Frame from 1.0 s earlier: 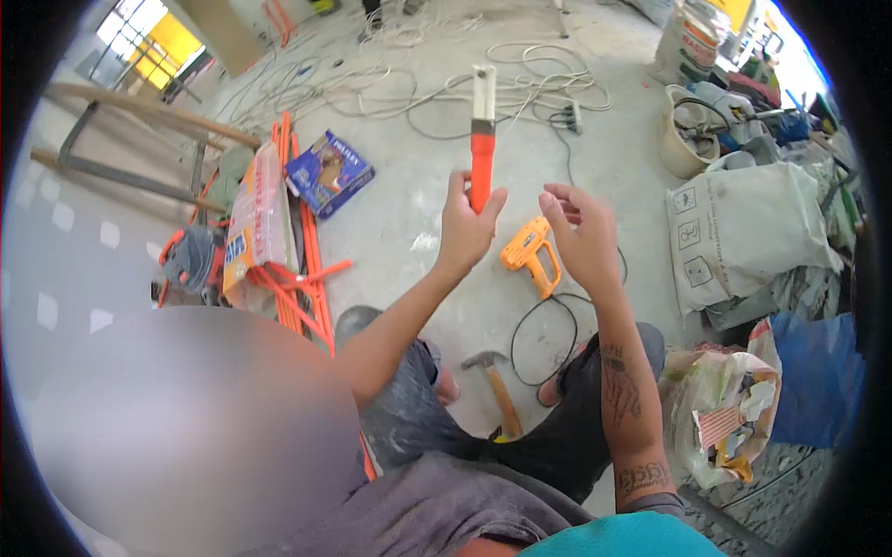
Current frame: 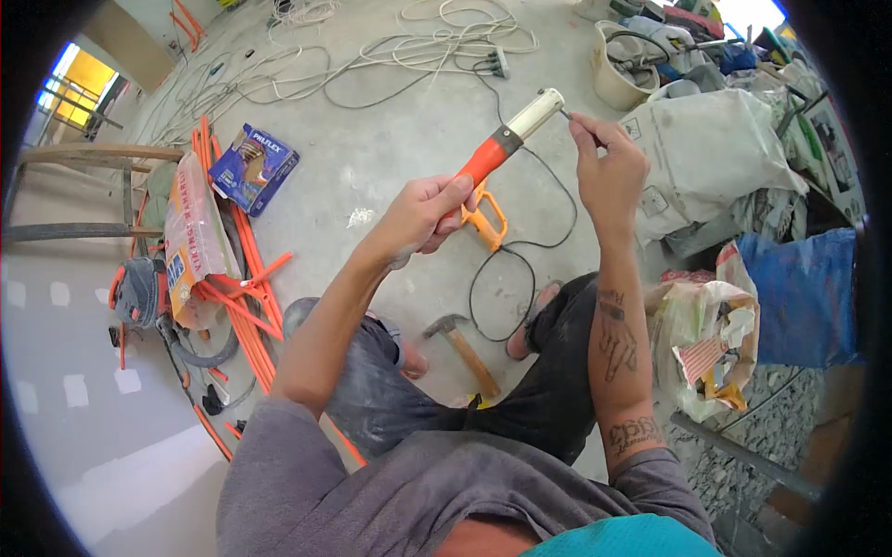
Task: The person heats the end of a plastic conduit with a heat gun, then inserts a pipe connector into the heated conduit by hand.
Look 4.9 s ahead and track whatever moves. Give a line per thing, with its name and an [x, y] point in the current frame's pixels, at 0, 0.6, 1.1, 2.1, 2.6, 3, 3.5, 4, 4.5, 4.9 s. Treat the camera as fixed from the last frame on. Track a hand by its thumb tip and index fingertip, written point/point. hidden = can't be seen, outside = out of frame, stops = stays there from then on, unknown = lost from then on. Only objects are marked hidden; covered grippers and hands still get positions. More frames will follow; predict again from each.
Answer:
orange conduit piece with white connector: [489, 156] [382, 187] [409, 266] [487, 106] [516, 115] [500, 112] [521, 130] [483, 203] [468, 201] [466, 212]
left hand: [466, 177]/[471, 208] [402, 209]/[389, 209] [417, 283]/[403, 278] [495, 154]/[491, 152] [521, 162]/[511, 154] [511, 163]/[502, 160] [522, 167]/[522, 180] [461, 220]/[450, 209] [446, 217]/[428, 206] [445, 228]/[428, 219]
right hand: [578, 126]/[575, 117] [566, 129]/[579, 111] [554, 130]/[561, 117] [558, 121]/[542, 111] [541, 114]/[536, 108] [563, 114]/[558, 109] [589, 112]/[586, 108] [544, 201]/[548, 191] unknown

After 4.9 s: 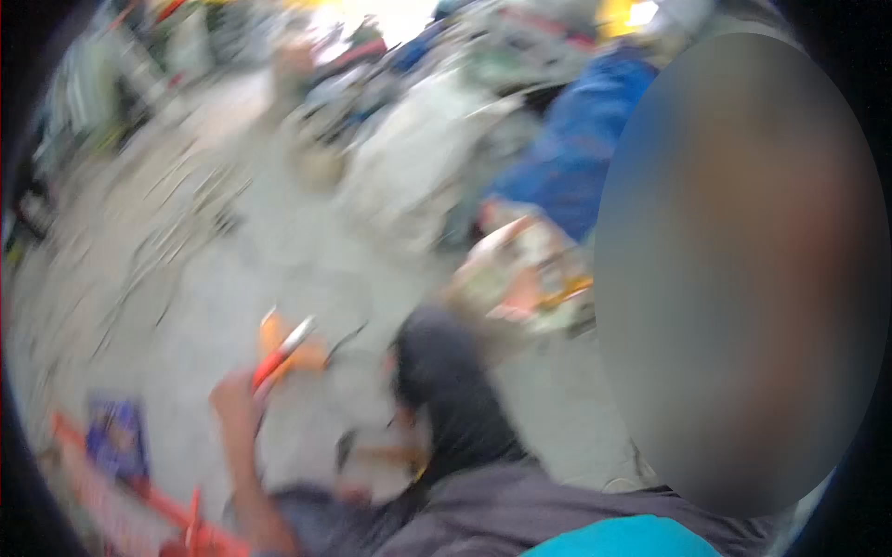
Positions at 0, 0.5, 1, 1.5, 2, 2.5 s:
orange conduit piece with white connector: [273, 362] [245, 329] [243, 328] [245, 327] [253, 337] [244, 321]
left hand: [269, 385]/[255, 388] [249, 363]/[242, 373] [247, 356]/[244, 361] [244, 353]/[228, 351] [254, 364]/[240, 362] [230, 356]/[214, 348]
right hand: [810, 122]/[796, 96] [741, 133]/[733, 108] [261, 262]/[259, 257] [262, 292]/[269, 286] [269, 299]/[276, 297] [270, 277]/[280, 286]

